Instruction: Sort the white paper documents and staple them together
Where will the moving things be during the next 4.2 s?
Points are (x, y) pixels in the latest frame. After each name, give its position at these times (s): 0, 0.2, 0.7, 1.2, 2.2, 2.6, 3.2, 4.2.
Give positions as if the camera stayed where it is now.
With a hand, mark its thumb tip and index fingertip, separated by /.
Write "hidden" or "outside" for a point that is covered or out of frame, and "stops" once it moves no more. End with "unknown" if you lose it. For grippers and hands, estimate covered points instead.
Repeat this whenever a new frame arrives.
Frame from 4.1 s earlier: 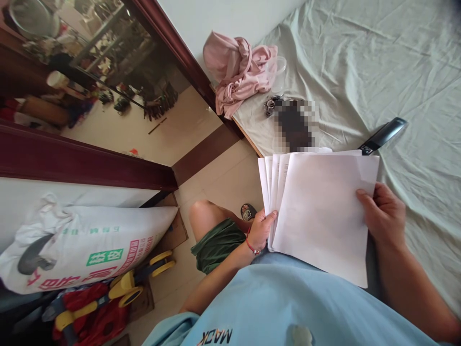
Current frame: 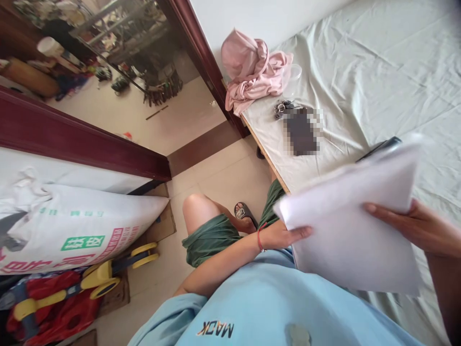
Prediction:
stack of white paper sheets: (353, 226) (335, 214) (331, 215) (328, 204) (322, 222) (329, 223) (332, 224) (341, 233)
black stapler: (382, 148) (382, 148) (382, 148) (382, 148) (382, 148) (382, 148) (382, 148) (330, 161)
right hand: (366, 203)/(361, 209) (345, 204)/(344, 213) (353, 176)/(357, 157) (336, 160)/(341, 136) (285, 183)/(286, 187) (289, 176)/(297, 183) (370, 141)/(382, 130) (329, 155)/(324, 142)

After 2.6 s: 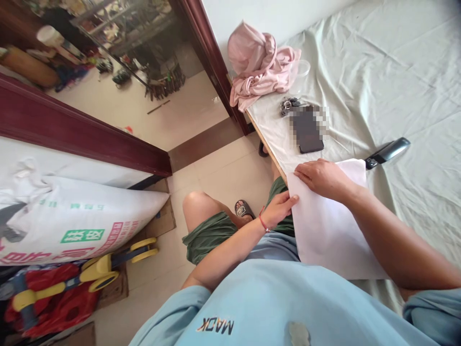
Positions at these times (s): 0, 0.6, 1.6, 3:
stack of white paper sheets: (334, 221) (337, 222) (345, 232) (359, 237)
black stapler: (388, 152) (388, 152) (340, 159) (333, 152)
left hand: (303, 193)/(300, 201) (305, 196)/(292, 208) (311, 200)/(310, 211) (326, 206)/(326, 211)
right hand: (294, 173)/(301, 180) (376, 140)/(389, 130) (335, 153)/(330, 140) (332, 153)/(329, 142)

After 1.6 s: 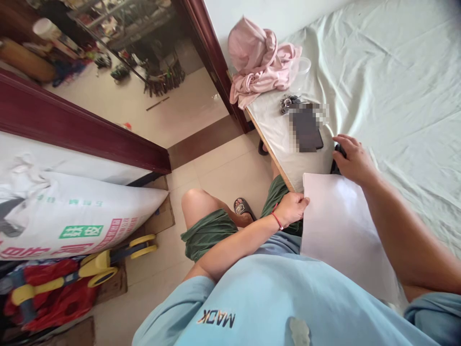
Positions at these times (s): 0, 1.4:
stack of white paper sheets: (342, 231) (357, 235)
left hand: (310, 199)/(309, 209) (325, 204)/(325, 210)

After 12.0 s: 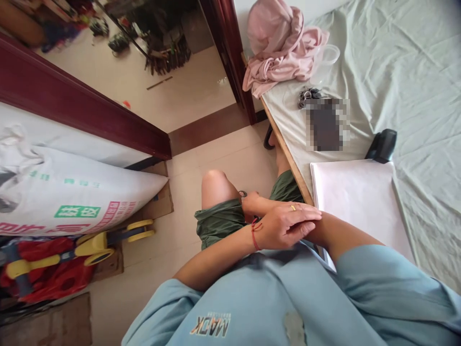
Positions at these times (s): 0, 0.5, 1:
left hand: (314, 228)/(323, 225) (259, 199)/(260, 207) (305, 214)/(296, 223)

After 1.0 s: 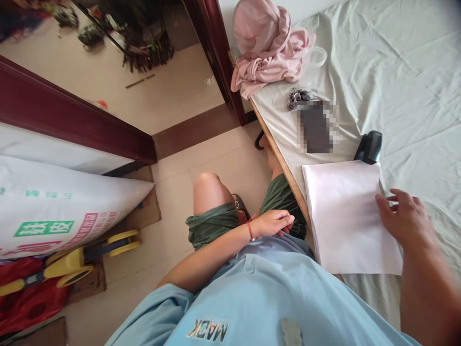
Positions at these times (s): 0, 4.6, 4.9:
left hand: (299, 217)/(290, 226) (254, 208)/(251, 209) (273, 229)/(267, 229)
right hand: (377, 195)/(389, 190) (386, 213)/(398, 205) (374, 215)/(384, 210)

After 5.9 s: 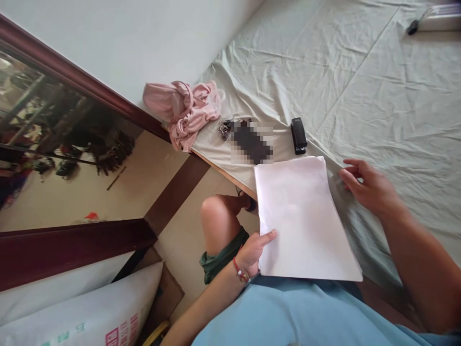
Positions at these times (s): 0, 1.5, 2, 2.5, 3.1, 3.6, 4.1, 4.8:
stack of white paper sheets: (304, 217) (309, 224) (314, 215) (325, 206) (321, 203) (320, 203) (321, 202) (324, 199)
black smartphone: (253, 143) (253, 143) (253, 143) (253, 143) (250, 140) (253, 160) (255, 163) (249, 156)
left hand: (279, 232)/(283, 234) (280, 234)/(288, 240) (282, 228)/(288, 232) (244, 188)/(233, 182) (269, 144)/(241, 131) (263, 175)/(245, 151) (262, 179)/(247, 152) (272, 188)/(268, 180)
right hand: (339, 171)/(340, 163) (346, 122)/(364, 110) (355, 157)/(344, 170) (346, 173)/(350, 175) (348, 171)/(350, 171) (348, 172)/(350, 173) (348, 172)/(352, 173) (354, 171)/(358, 171)

